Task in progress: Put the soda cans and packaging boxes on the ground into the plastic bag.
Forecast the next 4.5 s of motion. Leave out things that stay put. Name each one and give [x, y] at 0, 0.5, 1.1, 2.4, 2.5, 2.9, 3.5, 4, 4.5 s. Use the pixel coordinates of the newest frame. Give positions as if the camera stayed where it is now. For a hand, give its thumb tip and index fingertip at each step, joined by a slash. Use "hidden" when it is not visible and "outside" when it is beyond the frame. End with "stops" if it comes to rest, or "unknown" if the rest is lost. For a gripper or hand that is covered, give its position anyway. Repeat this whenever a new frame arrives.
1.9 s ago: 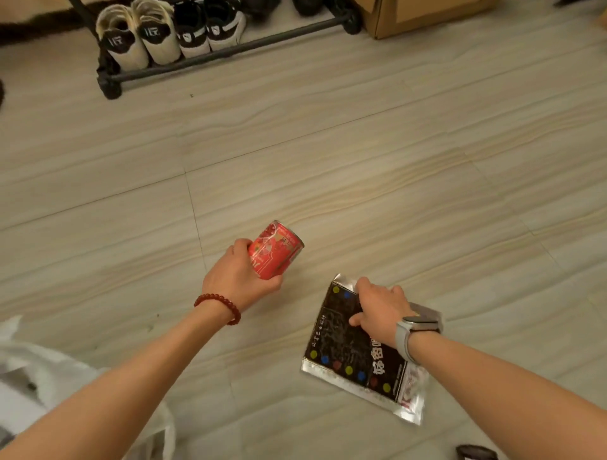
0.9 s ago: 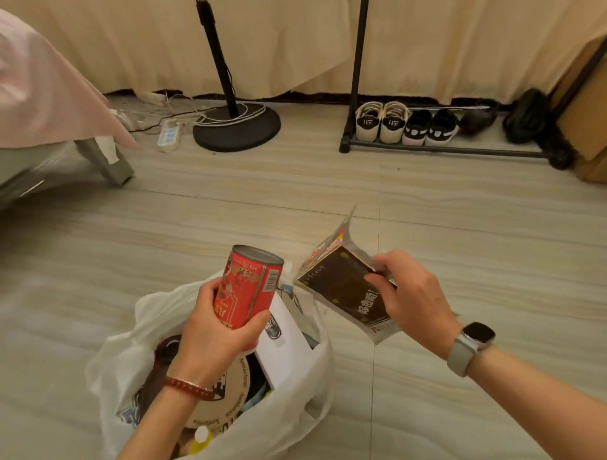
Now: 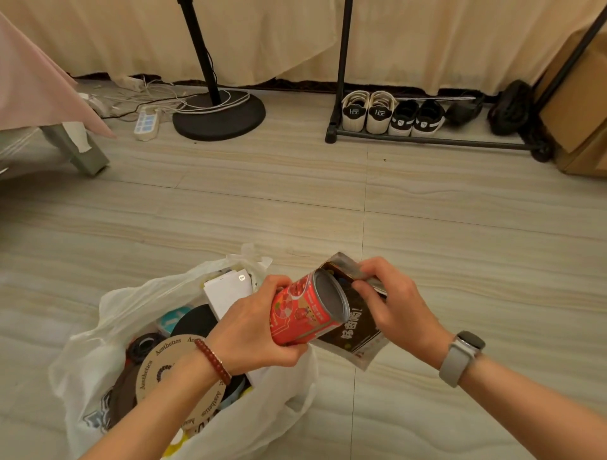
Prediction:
red can: [307, 308] [192, 282] [126, 339] [246, 335] [247, 335] [288, 315] [355, 322] [341, 311] hidden
dark snack packet with colored dots: [351, 313] [321, 262] [235, 323] [312, 272] stops
white plastic bag: [185, 365] [185, 365] [185, 365] [204, 366] [204, 366] [225, 349] [284, 324] [277, 317] [294, 285]
left hand: [313, 352]/[304, 287] [219, 300]/[177, 265] [152, 346]/[98, 334] [255, 353]/[239, 299] [255, 356]/[237, 299] [295, 334]/[280, 291] [340, 342]/[339, 314] [340, 356]/[336, 332] [383, 258]/[376, 265]
right hand: [349, 281]/[351, 279] [350, 212]/[353, 220] [250, 269]/[250, 277] [281, 315]/[292, 328] [290, 305]/[303, 317] [342, 237]/[338, 249] [377, 295]/[387, 308] [406, 258]/[412, 268] [416, 176]/[409, 182]

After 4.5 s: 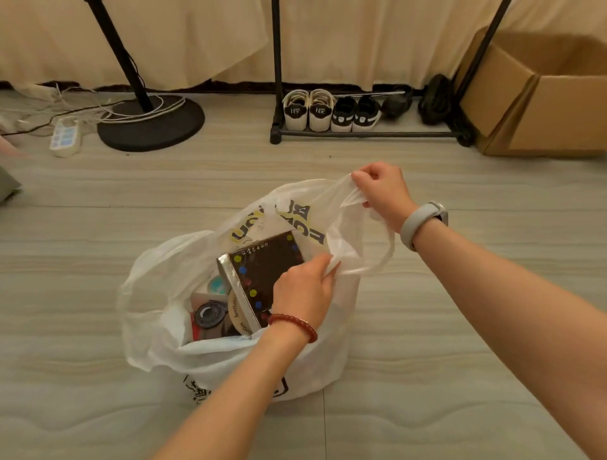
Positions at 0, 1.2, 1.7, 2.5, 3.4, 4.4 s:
white plastic bag: [251, 294] hidden [271, 295] [271, 295] [280, 289] [283, 292]
lavender and blue can: hidden outside [582, 425] [311, 300] [338, 320] [338, 320]
small black jar: hidden outside [515, 399] [273, 293] [298, 306] hidden
left hand: [332, 256]/[327, 263] outside [534, 408]/[535, 378] [273, 288]/[271, 270] [292, 337]/[284, 346] [349, 334]/[337, 296]
right hand: [354, 171]/[349, 178] outside [561, 395]/[590, 389] [311, 263]/[316, 243] [342, 303]/[348, 310] [472, 323]/[445, 294]

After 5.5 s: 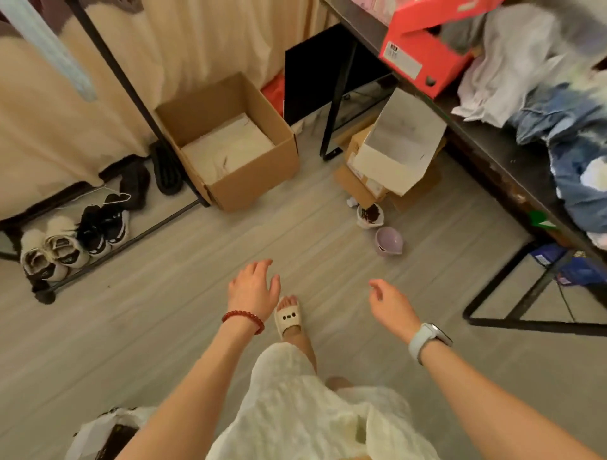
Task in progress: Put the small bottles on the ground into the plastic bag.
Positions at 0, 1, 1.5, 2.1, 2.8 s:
small blue bottle with white cap: [353, 201] [353, 201] [347, 198] [297, 218] outside
left hand: [276, 273]/[270, 259] [313, 221]/[309, 210] [307, 223]/[305, 216] [262, 239]/[255, 238] outside
right hand: [373, 291]/[369, 282] [343, 201]/[355, 208] [340, 201]/[349, 208] [300, 223]/[302, 213] outside/[83, 449]

